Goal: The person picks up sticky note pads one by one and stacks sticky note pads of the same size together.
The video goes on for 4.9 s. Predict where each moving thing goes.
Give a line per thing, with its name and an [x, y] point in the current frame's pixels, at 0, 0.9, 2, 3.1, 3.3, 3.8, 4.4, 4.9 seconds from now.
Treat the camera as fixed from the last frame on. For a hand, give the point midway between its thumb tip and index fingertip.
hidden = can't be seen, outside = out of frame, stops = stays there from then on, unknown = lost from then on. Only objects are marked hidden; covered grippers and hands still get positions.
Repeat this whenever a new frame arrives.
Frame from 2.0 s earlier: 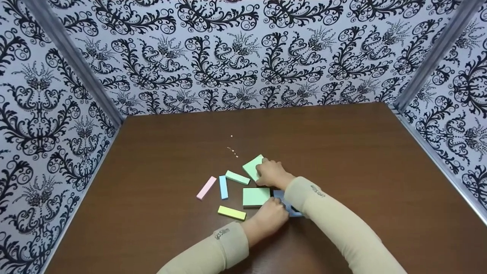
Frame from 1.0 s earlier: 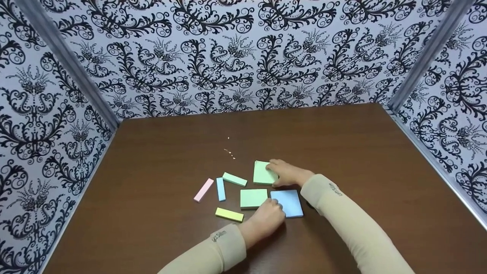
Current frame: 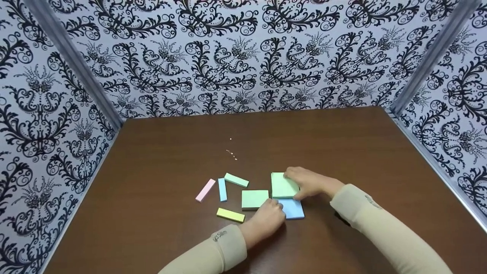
green square sticky note pad: [285, 185] [287, 198] [291, 204] stops
left hand: [280, 219] [281, 220] [279, 212] [280, 211] [280, 210] [279, 208] [280, 211] [278, 212]
right hand: [290, 188] [292, 202] [293, 210] [295, 210] [294, 210] [294, 209] [295, 210] [298, 209]

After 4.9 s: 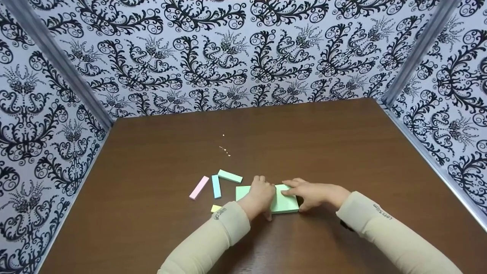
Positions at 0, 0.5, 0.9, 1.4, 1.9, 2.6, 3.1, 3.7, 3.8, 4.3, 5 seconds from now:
narrow yellow sticky note pad: [217, 209] [217, 209] [217, 209] [217, 209] [217, 209] [217, 209] [227, 215] [226, 213] [228, 214] [241, 215] [250, 214]
left hand: [272, 207] [270, 204] [271, 204] [272, 204] [276, 204] [270, 187] [222, 210] [220, 215] [222, 216] [234, 219] [243, 220]
right hand: [292, 203] [292, 203] [291, 203] [292, 203] [288, 203] [288, 205] [283, 202] [282, 193] stops

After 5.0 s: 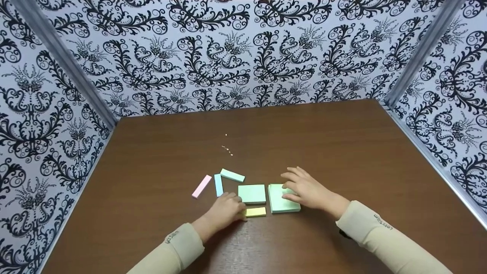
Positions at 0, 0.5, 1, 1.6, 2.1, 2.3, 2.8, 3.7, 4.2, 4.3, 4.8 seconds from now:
left hand: [246, 219] [246, 219] [238, 216] [239, 216] [225, 179] [233, 177] [233, 179] [232, 175] [226, 179] stops

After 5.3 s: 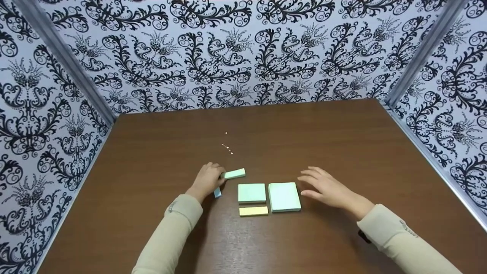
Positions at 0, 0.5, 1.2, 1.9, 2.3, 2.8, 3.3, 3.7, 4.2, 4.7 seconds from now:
narrow green sticky note pad: [234, 174] [240, 175] [255, 204] [253, 210] stops
left hand: [225, 179] [232, 182] [246, 208] [245, 215] [240, 214] stops
right hand: [302, 188] [298, 187] [267, 204] [263, 212] stops

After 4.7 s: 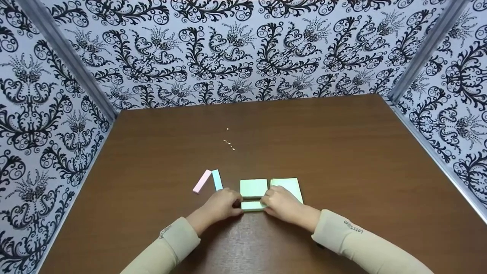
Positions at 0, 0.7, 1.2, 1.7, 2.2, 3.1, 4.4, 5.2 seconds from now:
narrow pink sticky note pad: [202, 181] [202, 181] [202, 181] [202, 181] [202, 181] [203, 181] [208, 190] [205, 191]
left hand: [242, 210] [240, 211] [240, 211] [240, 210] [212, 192] [205, 185] [205, 191] [198, 192]
right hand: [266, 208] [267, 208] [268, 206] [270, 207] [291, 189] stops

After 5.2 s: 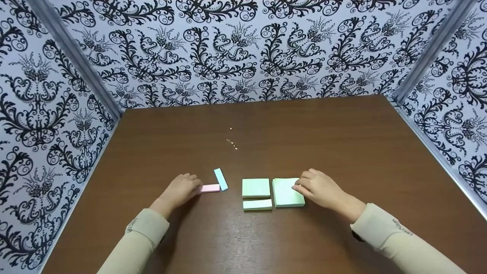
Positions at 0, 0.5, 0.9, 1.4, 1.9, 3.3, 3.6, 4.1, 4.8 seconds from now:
narrow pink sticky note pad: [208, 189] [216, 194] [241, 194] [258, 201] stops
left hand: [201, 191] [207, 197] [233, 198] [248, 205] [251, 206] [246, 207] [245, 207] [244, 208] [211, 178]
right hand: [297, 191] [298, 191] [297, 191] [296, 192] [296, 193] [273, 206] [274, 208] [272, 206] [295, 182]

